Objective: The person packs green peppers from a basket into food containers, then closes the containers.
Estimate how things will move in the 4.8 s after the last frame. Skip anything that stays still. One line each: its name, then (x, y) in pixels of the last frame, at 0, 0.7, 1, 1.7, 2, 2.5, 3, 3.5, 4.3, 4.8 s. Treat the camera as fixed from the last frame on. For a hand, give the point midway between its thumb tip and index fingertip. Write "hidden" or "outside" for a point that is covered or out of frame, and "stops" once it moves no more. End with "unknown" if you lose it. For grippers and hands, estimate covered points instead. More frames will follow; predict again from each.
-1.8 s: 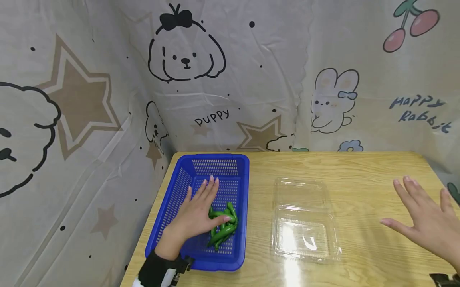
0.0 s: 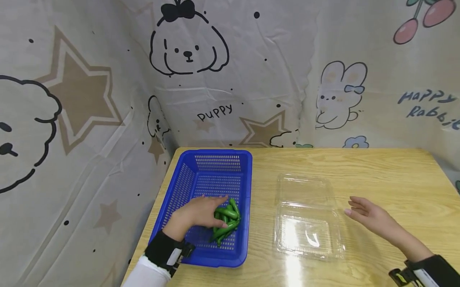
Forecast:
left hand: (224, 208) (222, 210) (224, 211) (224, 218) (226, 217) (224, 217) (223, 216) (223, 216) (219, 211) (220, 206)
right hand: (338, 201) (332, 200) (331, 198) (321, 200) (320, 199) stops

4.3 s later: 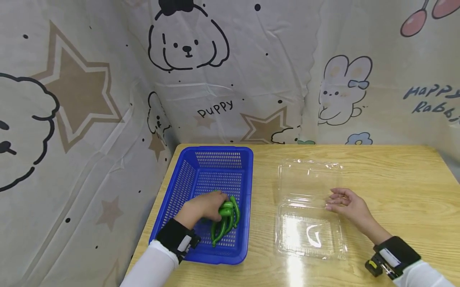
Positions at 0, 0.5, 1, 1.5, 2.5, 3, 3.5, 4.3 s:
pair of green peppers: (224, 210) (224, 205) (234, 204) (248, 206) (300, 208) (308, 227) (310, 233) (313, 243)
left hand: (219, 209) (220, 204) (229, 202) (243, 203) (289, 206) (295, 223) (298, 231) (305, 239)

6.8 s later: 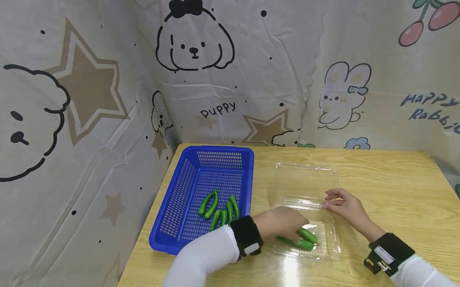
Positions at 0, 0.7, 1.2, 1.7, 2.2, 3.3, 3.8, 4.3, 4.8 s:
left hand: (293, 232) (285, 214) (254, 193) (226, 185) (210, 190) (210, 200) (209, 201) (209, 198) (209, 192)

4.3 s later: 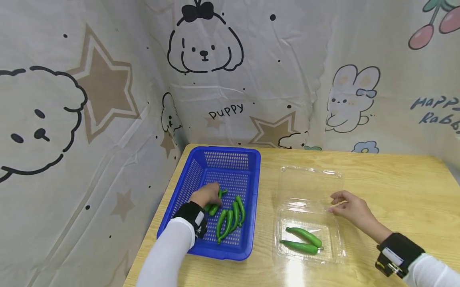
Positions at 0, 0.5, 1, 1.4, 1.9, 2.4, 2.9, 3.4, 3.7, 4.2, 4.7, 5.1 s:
pair of green peppers: (215, 203) (215, 198) (225, 193) (241, 192) (261, 199) (281, 214) (303, 217) (307, 223) (310, 228) (314, 240) stops
left hand: (216, 198) (216, 192) (224, 187) (239, 187) (259, 195) (277, 210) (296, 217) (301, 222) (302, 227) (304, 238) (301, 234) (301, 235)

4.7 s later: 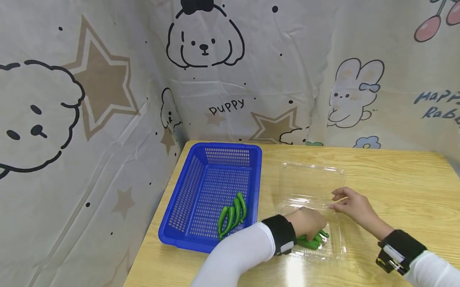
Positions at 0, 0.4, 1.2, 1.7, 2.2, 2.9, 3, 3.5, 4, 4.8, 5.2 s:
pair of green peppers: (239, 208) (239, 208) (239, 208) (239, 208) (239, 208) (239, 208) (239, 208) (239, 208) (239, 208) (250, 212) (248, 213)
left hand: (303, 231) (303, 231) (308, 227) (309, 220) (282, 210) (242, 192) (239, 192) (228, 191) (234, 195) (240, 194) (241, 195)

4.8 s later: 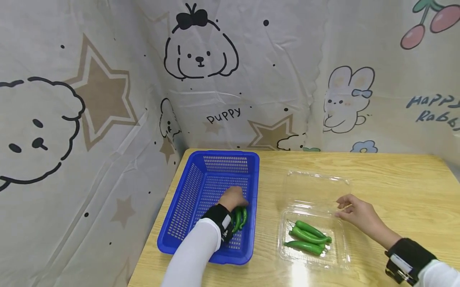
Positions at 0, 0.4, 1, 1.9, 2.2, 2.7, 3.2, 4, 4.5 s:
pair of green peppers: (241, 217) (239, 217) (233, 214) (226, 212) (236, 214) (267, 223) (284, 229) (286, 230) (284, 233)
left hand: (239, 201) (240, 201) (236, 201) (238, 196) (253, 199) (277, 218) (314, 233) (313, 244) (309, 241)

